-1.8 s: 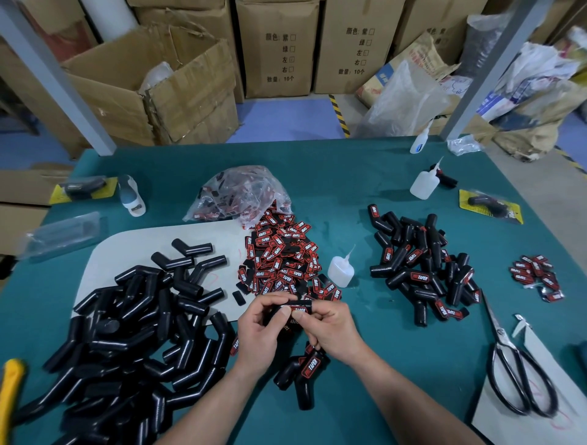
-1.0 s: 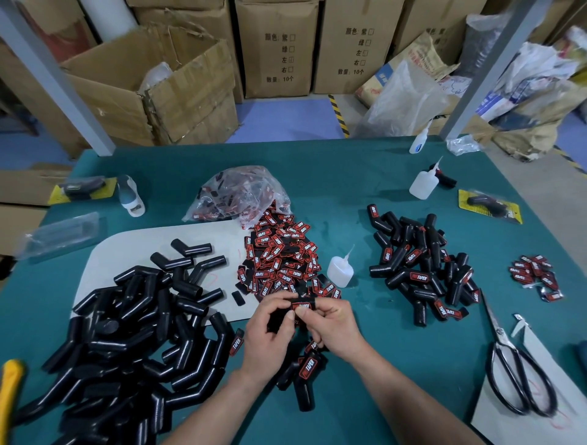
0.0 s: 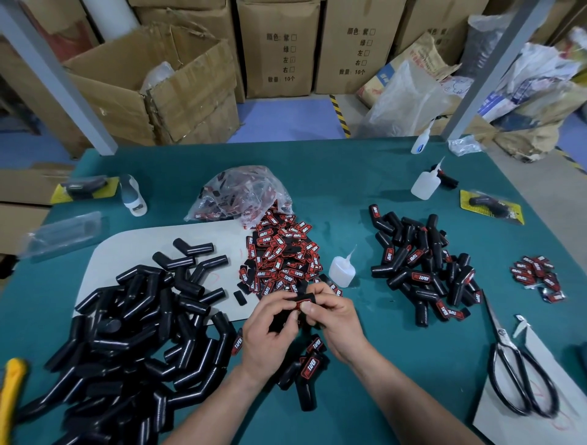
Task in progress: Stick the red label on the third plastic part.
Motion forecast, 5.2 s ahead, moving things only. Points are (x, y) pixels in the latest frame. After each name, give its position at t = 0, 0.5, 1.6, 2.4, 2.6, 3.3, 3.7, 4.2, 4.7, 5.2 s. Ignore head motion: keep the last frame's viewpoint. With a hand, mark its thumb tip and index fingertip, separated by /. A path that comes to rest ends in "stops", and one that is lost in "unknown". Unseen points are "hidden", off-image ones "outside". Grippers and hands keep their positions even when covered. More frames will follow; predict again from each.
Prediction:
left hand: (293, 309)/(293, 301) (293, 310)/(293, 302) (298, 311)/(299, 303) (298, 313)/(291, 301) (294, 310)/(290, 300) (294, 313)/(283, 299) (295, 311)/(299, 296) (276, 302)/(275, 297) (292, 306)/(297, 297) (288, 305)/(295, 294)

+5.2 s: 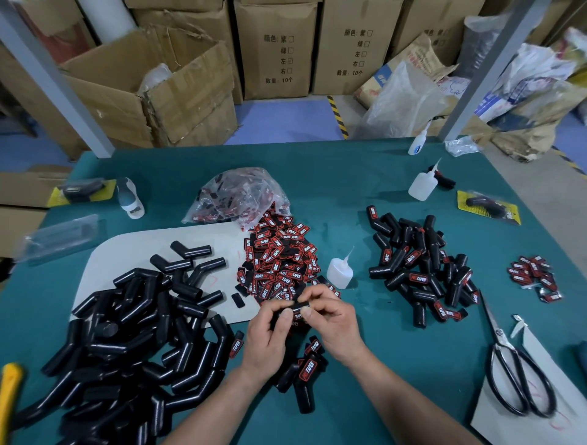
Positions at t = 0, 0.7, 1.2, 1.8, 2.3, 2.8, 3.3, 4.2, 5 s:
left hand: (286, 307)/(293, 297) (275, 300)/(284, 314) (285, 308)/(290, 306) (289, 310)/(294, 298) (285, 304)/(289, 294) (287, 307)/(292, 299) (294, 312)/(297, 302) (299, 317)/(292, 299) (286, 307)/(288, 299)
right hand: (301, 306)/(302, 312) (294, 313)/(299, 319) (300, 307)/(300, 314) (306, 298)/(305, 309) (316, 293)/(309, 295) (303, 303)/(302, 307) (307, 301)/(305, 314) (297, 310)/(294, 308) (301, 306)/(295, 314)

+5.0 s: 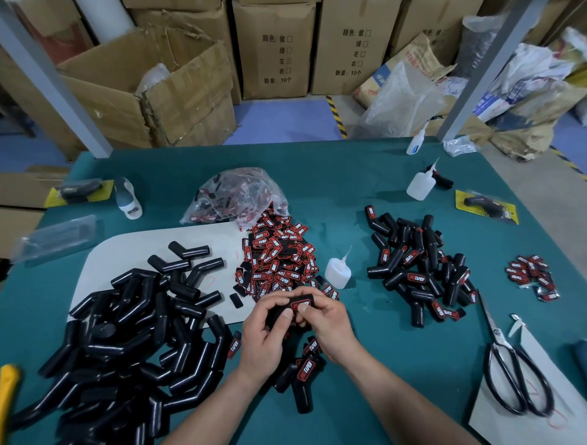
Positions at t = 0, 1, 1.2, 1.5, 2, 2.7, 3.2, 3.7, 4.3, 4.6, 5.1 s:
left hand: (285, 307)/(286, 299) (287, 308)/(288, 299) (288, 306)/(288, 298) (291, 309)/(291, 302) (293, 312)/(294, 303) (296, 316)/(291, 295) (291, 311)/(287, 295) (288, 307)/(292, 296) (284, 302)/(291, 293) (279, 306)/(293, 295) (292, 311)/(296, 300)
right hand: (299, 306)/(294, 314) (297, 308)/(302, 316) (301, 306)/(302, 316) (305, 302)/(304, 316) (303, 304)/(307, 319) (297, 307)/(295, 311) (307, 301)/(290, 299) (313, 293)/(299, 299) (307, 298)/(296, 305) (306, 299)/(299, 308) (304, 301)/(302, 311)

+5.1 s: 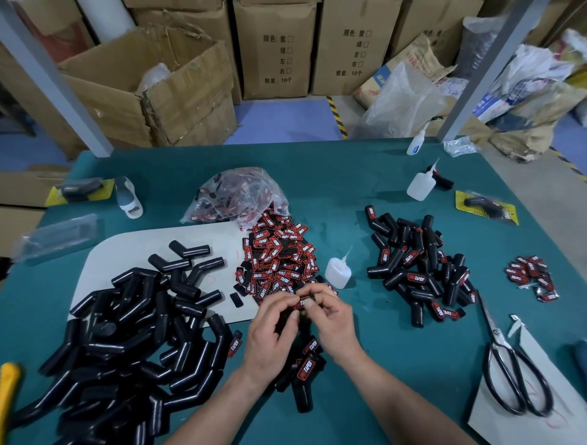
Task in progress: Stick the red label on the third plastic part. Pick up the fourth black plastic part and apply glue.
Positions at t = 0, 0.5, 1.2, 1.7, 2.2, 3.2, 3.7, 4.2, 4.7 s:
black angled plastic part with red label: (293, 306) (295, 305) (295, 307) (293, 307) (293, 307) (313, 334) (325, 349) stops
plain black angled plastic part: (222, 336) (222, 336) (222, 336) (222, 336) (222, 336) (222, 336) (224, 304) (253, 299) (277, 316)
left hand: (292, 310)/(296, 299) (296, 311)/(296, 301) (294, 312)/(296, 302) (293, 311)/(296, 301) (294, 311)/(297, 301) (290, 322)/(287, 318) unknown
right hand: (304, 300)/(302, 310) (305, 299)/(306, 309) (306, 299)/(305, 308) (305, 299)/(304, 308) (305, 299)/(303, 310) (269, 322)/(267, 320) (215, 319)/(225, 296) (308, 296)/(307, 300) (332, 294)/(359, 259)

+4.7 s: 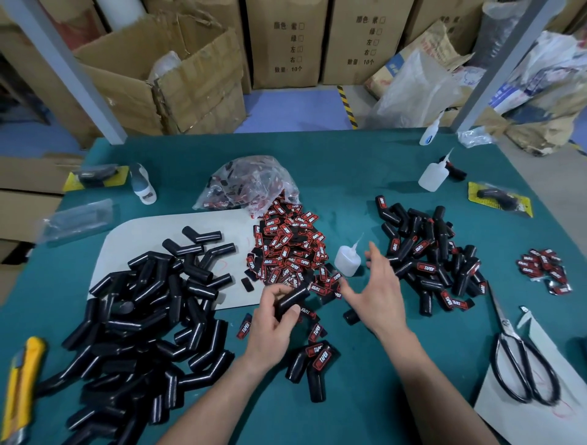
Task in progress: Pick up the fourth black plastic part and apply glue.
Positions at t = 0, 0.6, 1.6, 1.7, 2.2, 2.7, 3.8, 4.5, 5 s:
plain black angled plastic part: (288, 300) (277, 283) (277, 280) (276, 278) (276, 280) (285, 282) stops
white glue squeeze bottle: (348, 261) (330, 290) (392, 249) (379, 254) (367, 259) (371, 262) (366, 271) stops
left hand: (297, 309)/(294, 295) (282, 290)/(275, 272) (282, 286)/(275, 270) (278, 285)/(272, 270) (279, 288)/(272, 273) (288, 290)/(281, 273) (290, 293)/(284, 276) stops
right hand: (342, 282)/(369, 248) (329, 303)/(334, 288) (392, 246)/(388, 250) (378, 251)/(372, 257) (366, 257)/(359, 263) (371, 258)/(365, 266) (368, 263)/(364, 269) (361, 266)/(362, 276) (361, 267)/(362, 276)

